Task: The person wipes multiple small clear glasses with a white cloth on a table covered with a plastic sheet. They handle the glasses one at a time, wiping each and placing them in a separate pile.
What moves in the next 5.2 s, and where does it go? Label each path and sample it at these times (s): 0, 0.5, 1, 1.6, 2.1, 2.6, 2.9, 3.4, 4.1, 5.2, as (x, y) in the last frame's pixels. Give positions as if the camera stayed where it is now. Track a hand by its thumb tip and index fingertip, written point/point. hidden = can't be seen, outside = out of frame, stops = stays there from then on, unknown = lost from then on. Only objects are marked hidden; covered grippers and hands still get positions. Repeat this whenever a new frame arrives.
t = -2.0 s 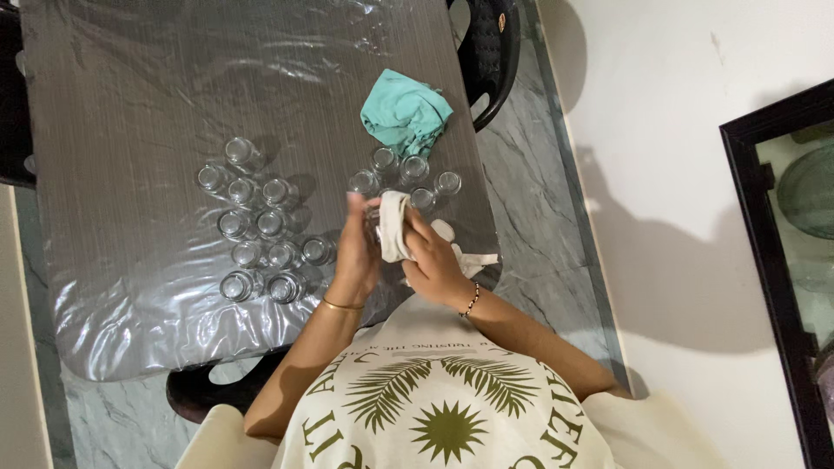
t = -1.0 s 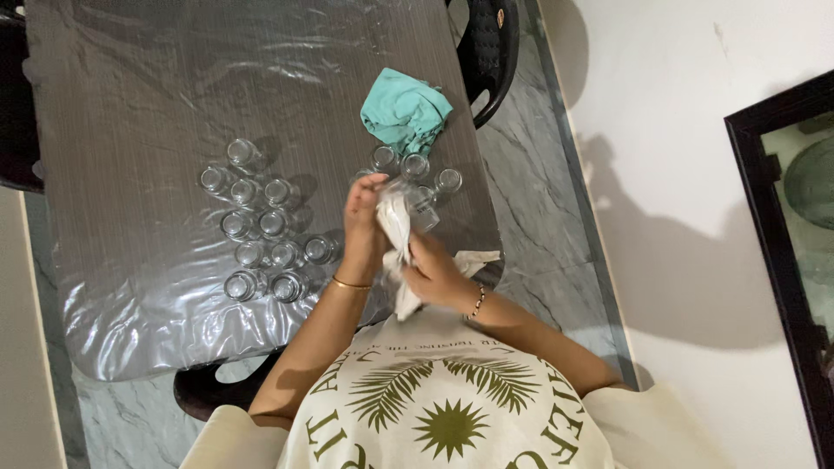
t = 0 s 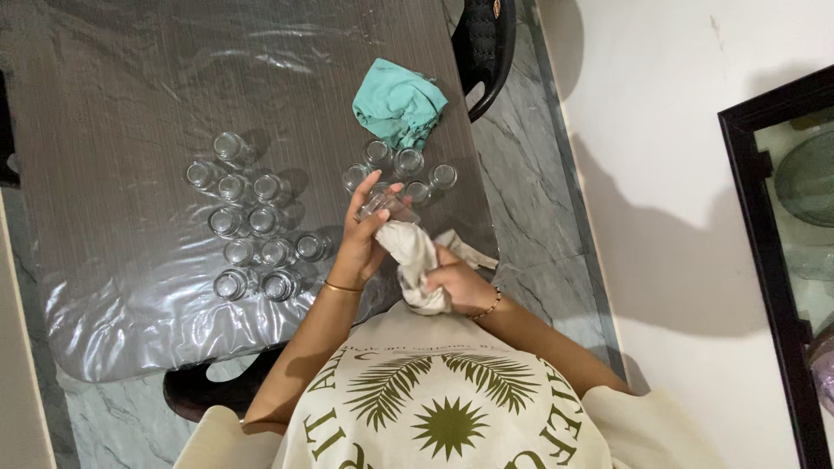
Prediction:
white cloth: (414, 261) (415, 237) (405, 239) (438, 258) (436, 257) (428, 248) (408, 239) (449, 285) (394, 248) (393, 234)
small clear glass: (390, 212) (403, 235) (427, 245) (394, 222) (385, 213) (395, 222) stops
small clear glass: (311, 246) (311, 246) (311, 246) (311, 246) (311, 246) (311, 243) (346, 245) (373, 264) (386, 212) (359, 258)
left hand: (387, 212)/(378, 173) (409, 256)/(389, 182) (418, 268)/(395, 181) (415, 236)/(400, 210) (413, 236)/(394, 201) (340, 252)/(322, 223) (351, 243)/(336, 234) (355, 227)/(365, 230) (363, 199)/(377, 180) (311, 234)/(338, 197)
right hand: (429, 288)/(403, 245) (427, 263)/(417, 216) (431, 257)/(414, 239) (475, 273)/(455, 254) (469, 277)/(453, 257) (442, 255)/(440, 220) (422, 261)/(422, 234) (406, 299)/(384, 271) (401, 273)/(372, 226) (392, 221)/(388, 237)

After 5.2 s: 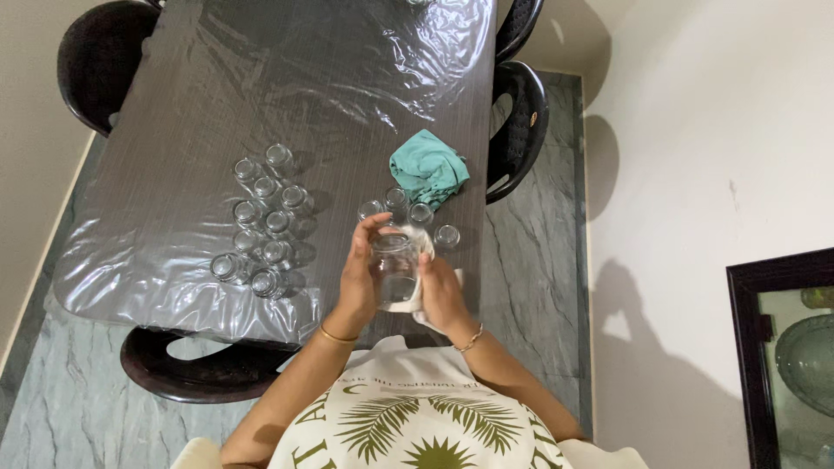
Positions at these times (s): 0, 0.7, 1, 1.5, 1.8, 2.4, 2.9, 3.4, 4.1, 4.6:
white cloth: (417, 267) (407, 299) (394, 323) (428, 318) (426, 310) (427, 297) (432, 290) (455, 249) (428, 254) (454, 287)
small clear glass: (394, 264) (387, 262) (385, 258) (399, 244) (388, 226) (395, 225) stops
small clear glass: (296, 199) (296, 199) (296, 199) (296, 199) (296, 199) (296, 199) (380, 116) (451, 116) (509, 153) (526, 221)
left hand: (356, 237)/(385, 218) (400, 266)/(370, 212) (394, 264)/(379, 244) (409, 254)/(394, 228) (396, 243)/(386, 214) (359, 204)/(349, 174) (344, 197)/(342, 166) (384, 217)/(397, 198) (409, 222)/(431, 214) (458, 267)/(453, 234)
right hand: (421, 254)/(411, 270) (418, 264)/(397, 262) (405, 278)/(389, 274) (437, 295)/(435, 296) (446, 299)/(456, 290) (443, 281)/(461, 267) (448, 291)/(457, 293) (448, 267)/(465, 249) (414, 271)/(431, 245) (483, 252)/(457, 243)

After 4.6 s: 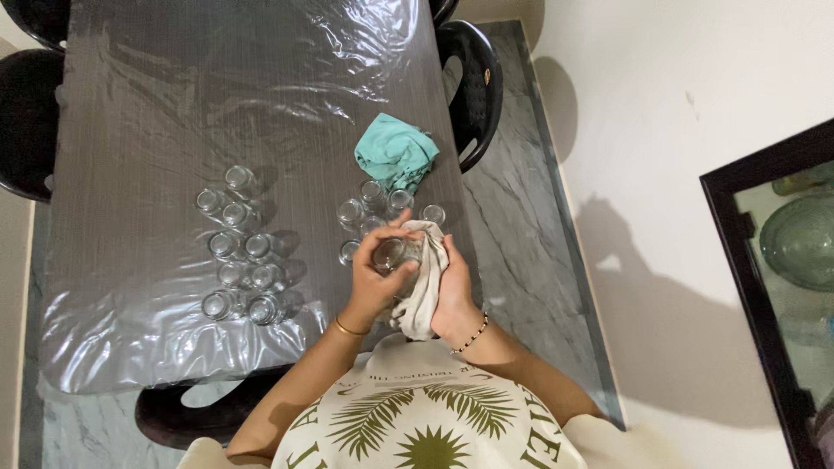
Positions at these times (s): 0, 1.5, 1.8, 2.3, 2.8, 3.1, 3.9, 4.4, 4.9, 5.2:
white cloth: (424, 279) (395, 287) (399, 276) (433, 296) (437, 282) (431, 276) (421, 267) (402, 253) (401, 253) (381, 239)
small clear glass: (395, 255) (393, 239) (388, 243) (367, 250) (372, 251) (370, 236) stops
small clear glass: (259, 246) (259, 246) (259, 246) (259, 246) (259, 246) (259, 246) (319, 214) (381, 229) (366, 229) (366, 223)
left hand: (416, 263)/(404, 229) (369, 239)/(389, 212) (395, 251)/(393, 218) (373, 251)/(360, 236) (386, 271)/(373, 244) (388, 261)/(372, 228) (334, 225)/(309, 203) (381, 251)/(382, 207) (350, 217)/(365, 212) (354, 213)/(365, 208)
right hand: (444, 236)/(415, 234) (404, 302)/(399, 249) (400, 297)/(388, 254) (462, 293)/(449, 263) (451, 283)/(442, 250) (443, 280)/(432, 247) (434, 266)/(424, 233) (409, 255)/(398, 224) (400, 266)/(406, 228) (395, 273)/(376, 248)

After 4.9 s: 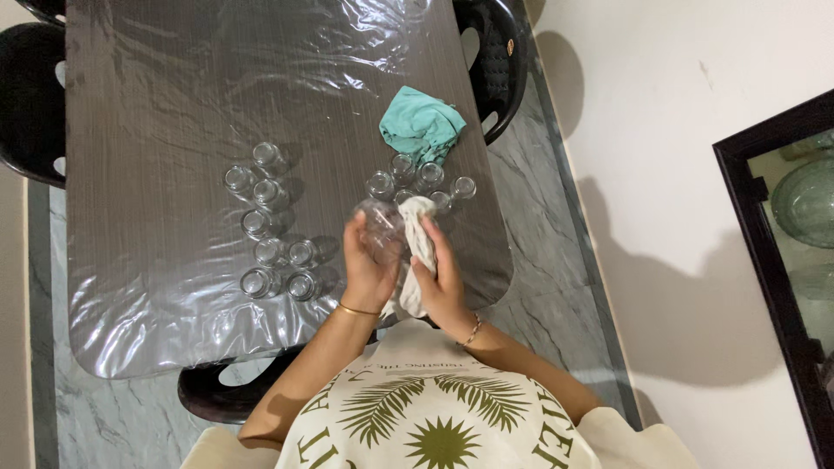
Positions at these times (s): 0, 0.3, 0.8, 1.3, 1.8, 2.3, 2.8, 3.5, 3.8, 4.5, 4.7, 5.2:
white cloth: (416, 250) (394, 235) (396, 265) (401, 284) (431, 268) (446, 271) (453, 288) (469, 285) (464, 280) (438, 264) stops
small clear glass: (379, 227) (379, 220) (399, 233) (407, 233) (412, 229) (413, 224) (425, 219) (439, 225) (461, 229) stops
small clear glass: (266, 155) (266, 155) (266, 155) (266, 155) (266, 155) (266, 155) (266, 155) (266, 155) (266, 155) (305, 181) (332, 209) (338, 236)
left hand: (360, 213)/(376, 207) (365, 209)/(375, 203) (381, 221)/(387, 190) (382, 225)/(397, 200) (390, 219)/(405, 196) (404, 224)/(416, 200) (440, 238)/(423, 204) (436, 252)/(444, 217) (415, 202)/(393, 176) (322, 205)/(309, 182) (338, 225)/(329, 210) (364, 250)/(333, 231)
right hand: (415, 263)/(421, 223) (410, 269)/(389, 245) (403, 273)/(388, 250) (398, 298)/(394, 244) (407, 291)/(393, 244) (412, 288)/(393, 248) (478, 273)/(470, 242) (491, 276)/(486, 245) (488, 274)/(479, 243) (455, 271)/(436, 239) (445, 269)/(424, 238) (443, 270)/(426, 234)

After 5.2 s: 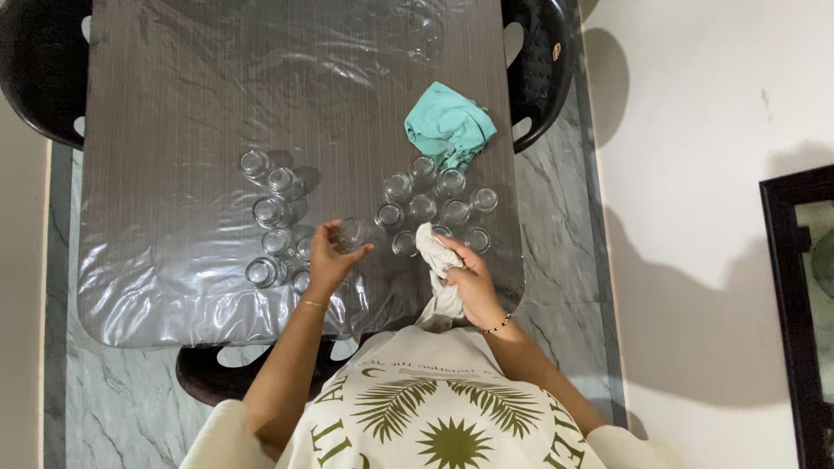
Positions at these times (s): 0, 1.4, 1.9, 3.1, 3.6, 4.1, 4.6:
white cloth: (440, 271) (435, 268) (419, 293) (421, 293) (470, 288) stops
small clear glass: (347, 234) (410, 267) (445, 296) (440, 266) (397, 260) (425, 264) (432, 259)
left hand: (370, 246)/(342, 222) (361, 230)/(398, 230) (412, 251)/(434, 226) (418, 251)/(430, 218) (404, 267)/(387, 238) (422, 283)/(428, 249) (382, 247)/(357, 223)
right hand: (447, 280)/(435, 241) (438, 296)/(445, 252) (415, 312)/(406, 267) (431, 318)/(420, 258) (491, 301)/(490, 259) (492, 302)/(492, 262) (491, 307)/(487, 265)

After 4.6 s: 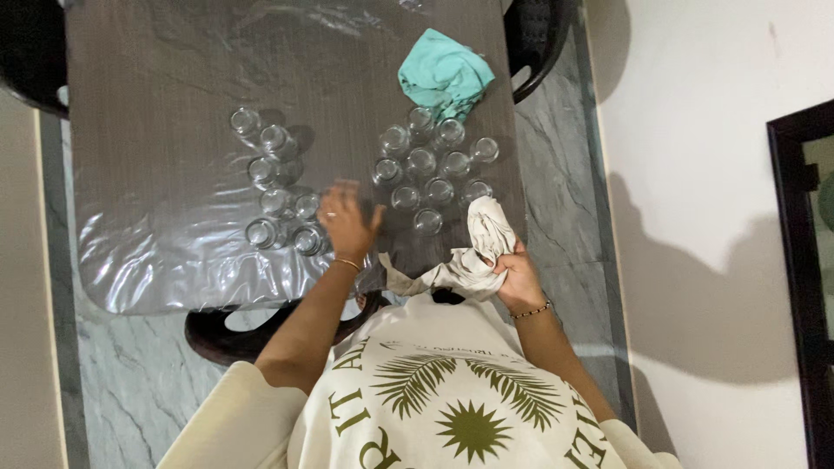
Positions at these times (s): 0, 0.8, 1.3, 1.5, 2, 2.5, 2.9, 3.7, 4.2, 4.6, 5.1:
white cloth: (480, 254) (406, 238) (421, 231) (439, 233) (436, 229) (439, 232) (403, 221) (405, 253) (418, 263) (417, 253) (446, 256)
small clear glass: (308, 206) (399, 232) (406, 223) (412, 224) (411, 227) (381, 205) (400, 214) (411, 205) (418, 213) (418, 208) (369, 208)
left hand: (382, 214)/(354, 190) (414, 253)/(404, 178) (396, 226)/(416, 190) (406, 226)/(413, 190) (409, 217)/(411, 190) (345, 185)/(380, 181) (379, 192)/(401, 192) (356, 174)/(398, 164) (369, 208)/(419, 177) (403, 198)/(413, 170) (371, 198)/(359, 180)
right hand: (496, 269)/(491, 228) (428, 255)/(393, 231) (432, 259)/(427, 218) (434, 260)/(445, 196) (434, 262)/(435, 206) (445, 260)/(450, 216) (416, 247)/(410, 228) (420, 275)/(403, 212) (430, 289)/(413, 210) (422, 278)/(408, 212) (469, 261)/(455, 218)

